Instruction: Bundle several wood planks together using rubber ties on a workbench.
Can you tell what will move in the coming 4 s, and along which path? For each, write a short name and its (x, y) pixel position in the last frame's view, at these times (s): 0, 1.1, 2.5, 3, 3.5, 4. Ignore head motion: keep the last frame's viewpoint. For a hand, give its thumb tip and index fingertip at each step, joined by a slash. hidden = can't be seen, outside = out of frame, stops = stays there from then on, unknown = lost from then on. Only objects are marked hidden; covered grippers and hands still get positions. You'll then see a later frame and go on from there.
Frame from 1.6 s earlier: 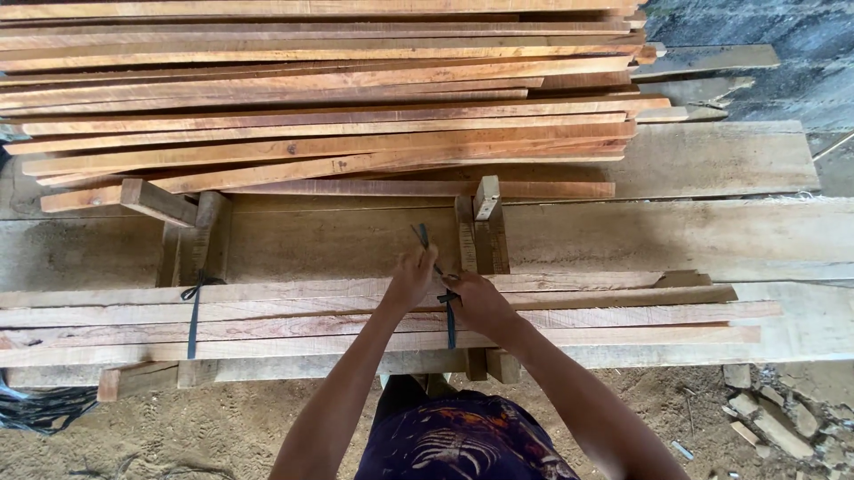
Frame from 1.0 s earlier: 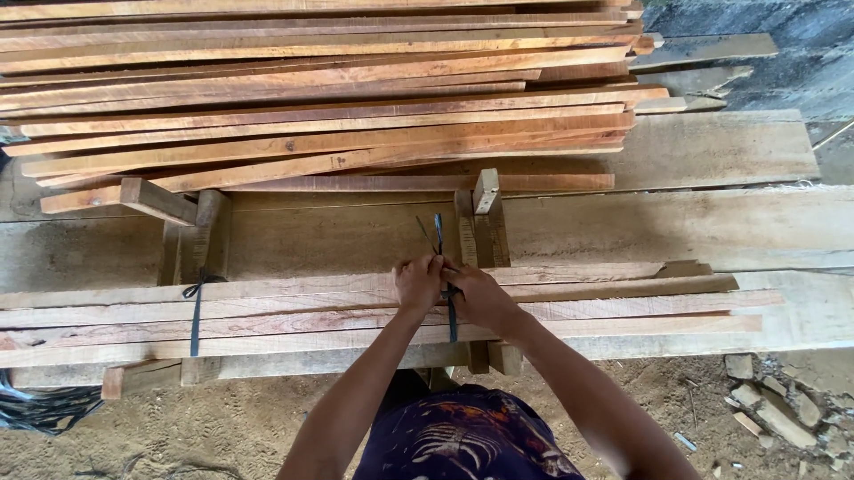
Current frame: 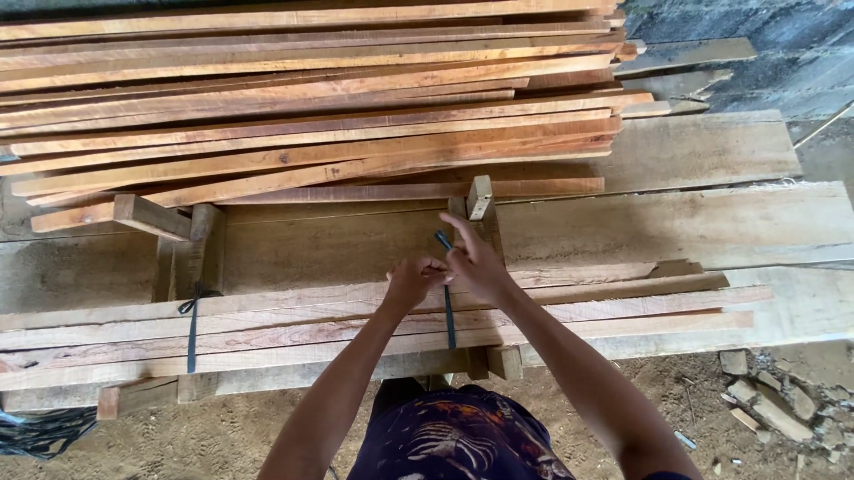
left hand: (447, 278)/(446, 270) (448, 273)/(442, 270) (439, 271)/(426, 271) (438, 274)/(432, 265) (444, 275)/(440, 274) (440, 274)/(435, 274)
right hand: (455, 252)/(441, 214) (451, 277)/(443, 266) (452, 271)/(442, 271) (447, 268)/(446, 274) (446, 267)/(442, 267) (453, 274)/(450, 269)

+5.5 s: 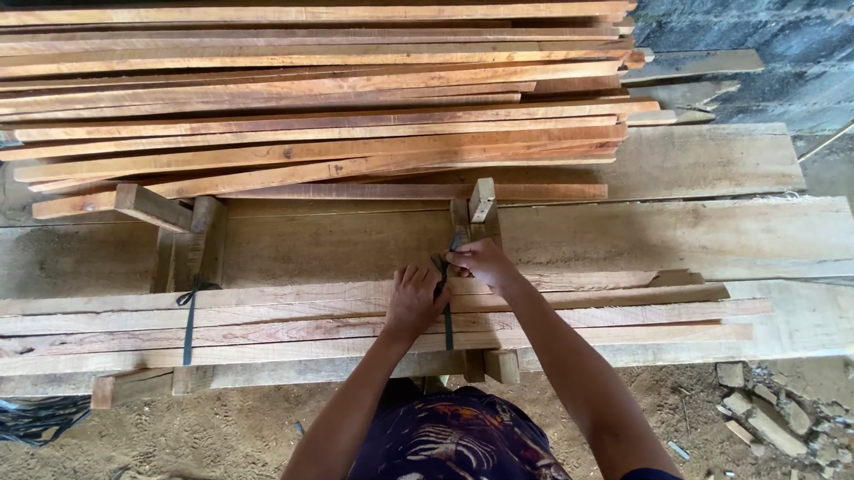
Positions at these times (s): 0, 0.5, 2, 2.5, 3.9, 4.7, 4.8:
bundle of pale wood planks: (336, 320) (336, 320) (336, 320) (340, 310) (280, 318) (292, 308) (290, 305)
black rubber tie: (446, 280) (445, 286) (450, 310) (457, 318) (441, 268) stops
left hand: (451, 282)/(439, 283) (445, 283)/(437, 284) (449, 298)/(440, 302) (377, 277)/(371, 265) (256, 314)/(257, 297) (250, 326)/(267, 276) (243, 323)/(270, 266)
right hand: (447, 260)/(449, 260) (449, 231)/(453, 241) (442, 236)/(450, 251) (440, 252)/(448, 263) (434, 332)/(416, 287) (436, 324)/(416, 267) (434, 324)/(414, 259)

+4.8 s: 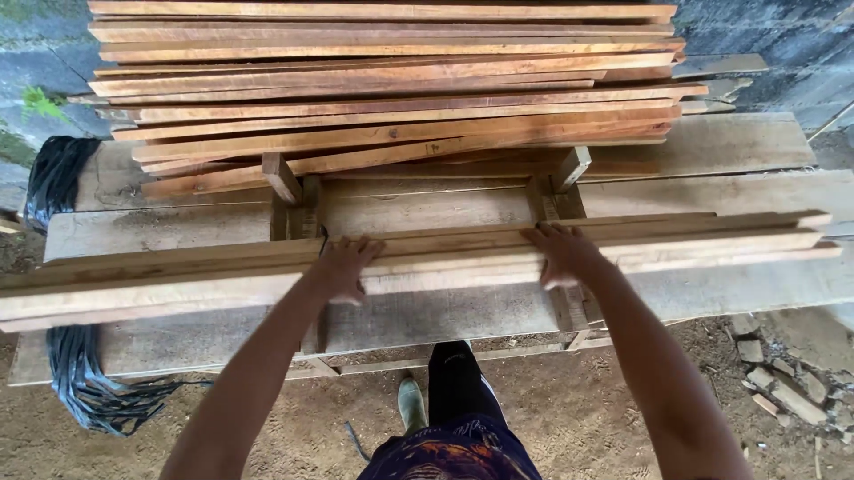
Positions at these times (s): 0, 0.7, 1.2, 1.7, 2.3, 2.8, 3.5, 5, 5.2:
bundle of pale wood planks: (434, 261) (425, 229) (422, 235) (423, 236) (423, 237) (427, 233) (445, 239) (465, 239) (469, 241)
black rubber tie: (545, 229) (551, 224) (555, 220) (559, 221) (557, 222) (552, 220) (532, 233) hidden (517, 229)
left hand: (360, 294)/(384, 239) (356, 252)/(351, 216) (411, 255)/(396, 217) (420, 253)/(397, 221) (419, 254)/(397, 216) (416, 251)/(408, 216) (486, 255)/(464, 214) (552, 249)/(551, 209) (572, 257)/(593, 203)
right hand: (544, 284)/(518, 227) (529, 255)/(528, 195) (464, 256)/(476, 215) (462, 252)/(478, 218) (460, 252)/(477, 217) (462, 251)/(475, 217) (593, 248)/(589, 206) (666, 247)/(673, 209) (664, 247)/(672, 208)

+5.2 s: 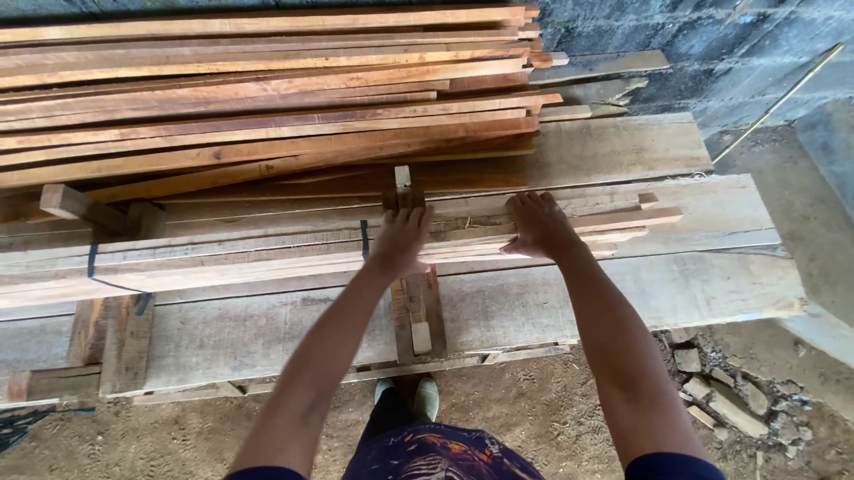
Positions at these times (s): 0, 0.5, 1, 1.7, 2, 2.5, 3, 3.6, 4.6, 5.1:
bundle of pale wood planks: (254, 257) (252, 256) (246, 255) (252, 256) (251, 255) (254, 245) (254, 249) (250, 244) (222, 259) (191, 267)
black rubber tie: (364, 239) (364, 240) (363, 239) (373, 250) (376, 242) (378, 231) (378, 235) (375, 231) (301, 248) (243, 258)
left hand: (423, 267)/(431, 210) (417, 256)/(427, 214) (417, 255)/(426, 213) (357, 263)/(369, 224) (265, 273)/(270, 226) (191, 278)/(184, 224) (222, 271)/(192, 234) (220, 267)/(191, 233) (109, 281)/(82, 237) outside
right hand: (505, 256)/(513, 214) (509, 251)/(514, 215) (506, 251)/(512, 214) (505, 253)/(510, 207) (435, 262)/(443, 207) (289, 271)/(288, 217) (254, 269)/(286, 230) (253, 266)/(288, 228) (133, 284)/(160, 238) (58, 301)/(78, 250)

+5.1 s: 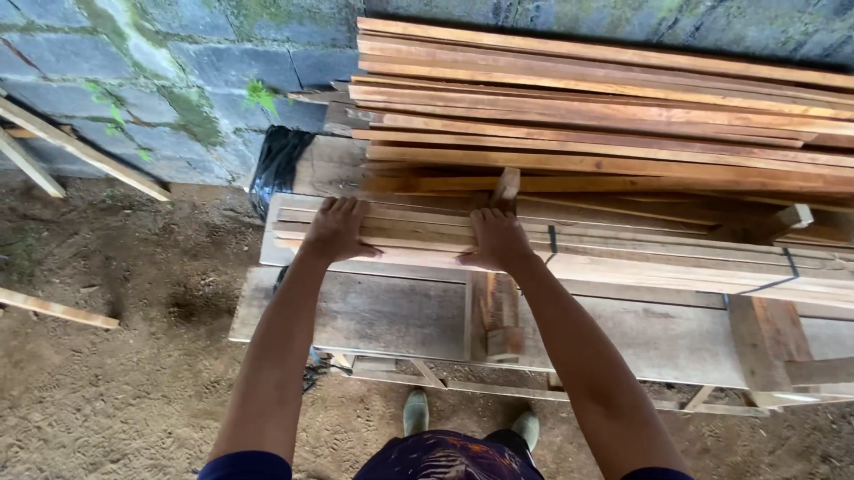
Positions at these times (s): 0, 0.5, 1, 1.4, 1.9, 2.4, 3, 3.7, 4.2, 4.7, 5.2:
bundle of pale wood planks: (647, 260) (637, 261) (638, 261) (640, 259) (647, 262) (645, 259) (625, 252) (634, 255) (635, 256) (636, 277) (638, 278)
black rubber tie: (791, 265) (771, 262) (772, 265) (779, 263) (791, 269) (794, 266) (779, 263) (781, 265) (779, 267) (783, 289) (790, 280)
left hand: (375, 260)/(366, 210) (375, 255)/(359, 211) (377, 256)/(367, 212) (414, 259)/(418, 217) (411, 258)/(414, 216) (493, 266)/(480, 221) (581, 273)/(587, 227) (588, 271)/(598, 217) (587, 271)/(578, 233) (595, 289)/(580, 254) (603, 288)/(577, 251)
right hand: (459, 264)/(477, 223) (432, 262)/(444, 218) (429, 262)/(447, 227) (431, 261)/(448, 224) (453, 260)/(443, 212) (558, 272)/(554, 224) (676, 279)/(685, 234) (668, 278)/(691, 243) (668, 279)/(691, 248) (672, 302)/(692, 271) (682, 295)/(689, 263)

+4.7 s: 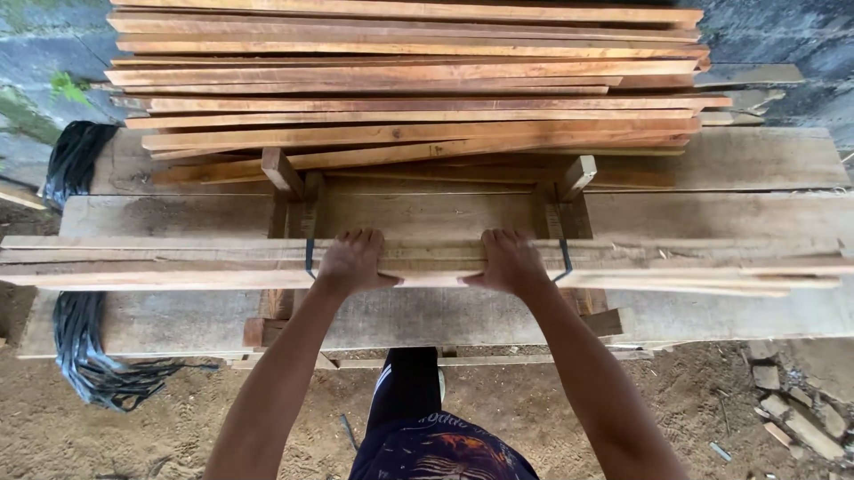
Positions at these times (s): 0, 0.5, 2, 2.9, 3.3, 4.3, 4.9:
bundle of pale wood planks: (434, 263) (434, 264) (433, 243) (431, 243) (429, 243) (425, 231) (429, 215)
black rubber tie: (566, 260) (569, 250) (549, 244) (545, 244) (544, 245) (576, 223) (567, 195)
left hand: (397, 280)/(375, 244) (399, 278)/(377, 242) (390, 251)/(387, 216) (362, 277)/(387, 232) (365, 260)/(389, 226) (368, 262)/(387, 219) (381, 230)/(376, 191)
right hand: (468, 285)/(490, 249) (467, 277)/(487, 241) (467, 252)/(477, 213) (474, 275)/(474, 227) (485, 274)/(471, 226) (489, 264)/(486, 249) (494, 231)/(494, 192)

